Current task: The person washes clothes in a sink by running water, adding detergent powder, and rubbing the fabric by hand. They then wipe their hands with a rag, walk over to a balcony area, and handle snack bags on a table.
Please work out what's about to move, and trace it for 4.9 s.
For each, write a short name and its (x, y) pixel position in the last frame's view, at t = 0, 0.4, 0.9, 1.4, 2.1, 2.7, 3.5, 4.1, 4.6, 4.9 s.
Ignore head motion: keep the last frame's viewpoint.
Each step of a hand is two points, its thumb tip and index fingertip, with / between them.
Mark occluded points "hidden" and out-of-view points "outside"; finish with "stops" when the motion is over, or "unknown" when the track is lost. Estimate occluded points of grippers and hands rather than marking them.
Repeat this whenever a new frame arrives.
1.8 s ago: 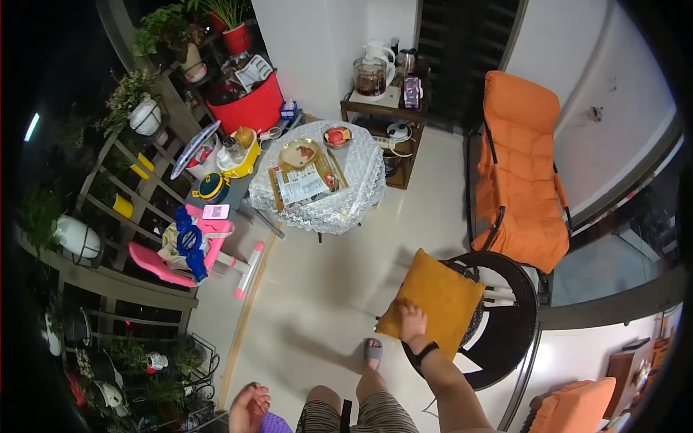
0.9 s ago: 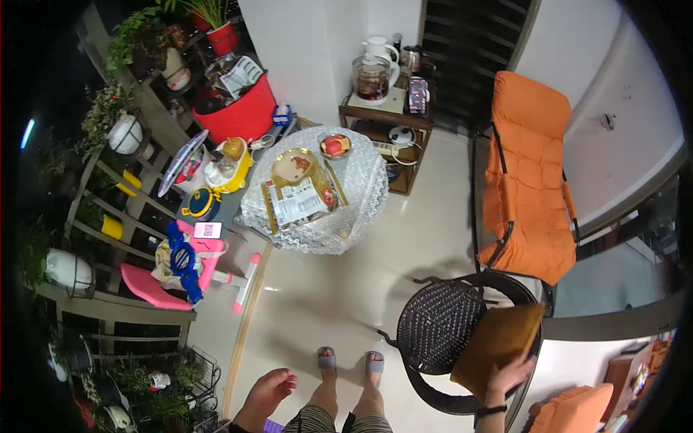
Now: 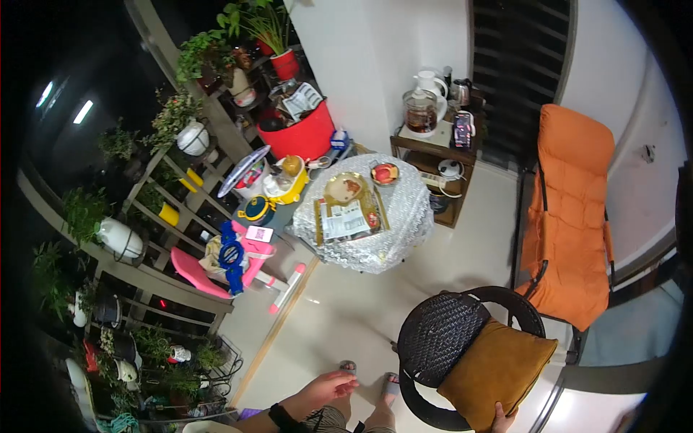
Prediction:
mustard yellow cushion: (496, 373) (477, 357) (483, 327) stops
open silver and brown foil bag: (300, 102) (300, 102) (300, 102) (300, 102) (294, 104) (298, 105) (340, 92) (346, 118) (317, 91) (294, 73)
dark brown snack bag: hidden hidden hidden hidden hidden hidden (293, 98) (299, 96) (247, 91) (231, 132)
left hand: (348, 373)/(354, 376) (318, 365)/(327, 365) (251, 300)/(260, 302) (213, 228)/(217, 228) (237, 234)/(241, 235) (247, 174)/(251, 176) (301, 112)/(288, 102) (289, 100)/(290, 103) (226, 104)/(232, 105) (208, 139)/(213, 143)
right hand: (497, 403)/(514, 395) (482, 392)/(497, 383) (418, 332)/(435, 320) (267, 168)/(274, 162) (283, 94)/(287, 81) (291, 92)/(294, 89) (334, 83)/(339, 78) (347, 112)/(354, 107) (316, 84)/(321, 81) (290, 71)/(293, 69)

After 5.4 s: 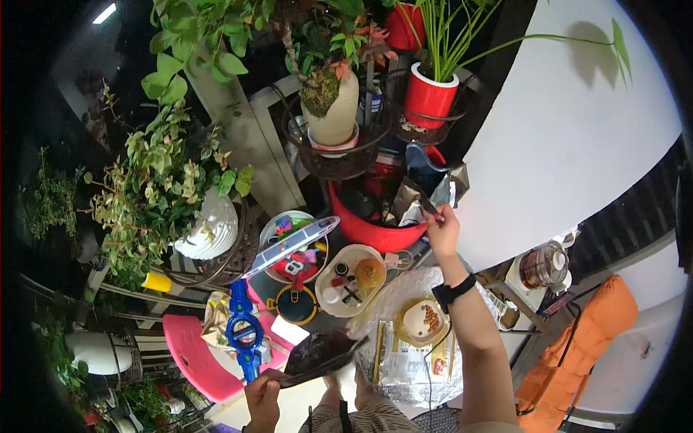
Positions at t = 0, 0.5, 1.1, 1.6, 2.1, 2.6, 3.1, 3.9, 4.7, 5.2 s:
dark brown snack bag: (319, 355) (337, 371) (358, 392) (380, 412) (404, 391) (395, 338) (395, 345) (390, 349) stops
gold-rimmed plate with nuts: (423, 320) (423, 320) (423, 320) (423, 320) (423, 320) (423, 320) (423, 320) (423, 320) (429, 321) (440, 295)
left hand: (273, 377)/(282, 376) (303, 380)/(305, 378) (332, 401)/(334, 396) outside (306, 368)/(297, 358) (331, 373)/(332, 365) (259, 395)/(262, 394) (382, 376)/(377, 368) (357, 362)/(361, 358) (360, 360)/(364, 354)
right hand: (427, 214)/(435, 208) (401, 372)/(400, 367) (385, 417)/(384, 409) (388, 419)/(383, 414) (414, 402)/(413, 393) (412, 353)/(409, 346) (413, 365)/(413, 360) (401, 384)/(400, 382) (443, 331)/(442, 328) (442, 316)/(442, 313)

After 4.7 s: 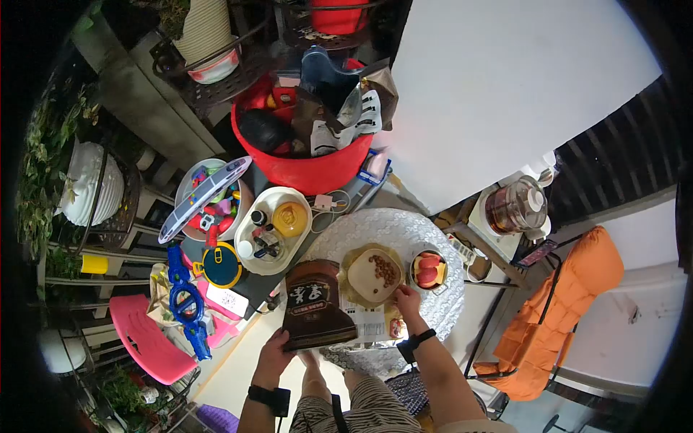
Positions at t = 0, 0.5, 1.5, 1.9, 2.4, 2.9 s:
dark brown snack bag: (316, 305) (317, 309) (357, 312) (370, 328) (362, 352) (345, 397)
gold and white flat snack bag: (371, 322) (371, 322) (406, 358) (456, 423) (367, 387) (301, 401)
gold-rimmed plate with nuts: (374, 275) (385, 243) stops
left hand: (285, 330)/(291, 324) (285, 329)/(291, 320) (334, 324)/(340, 316) (368, 362)/(364, 363) (315, 364)/(321, 353) (282, 427)/(271, 391)
right hand: (395, 286)/(395, 282) (393, 268)/(393, 264) (447, 366)/(450, 366) (481, 432)/(485, 410) (421, 411)/(418, 397) (300, 406)/(299, 397)

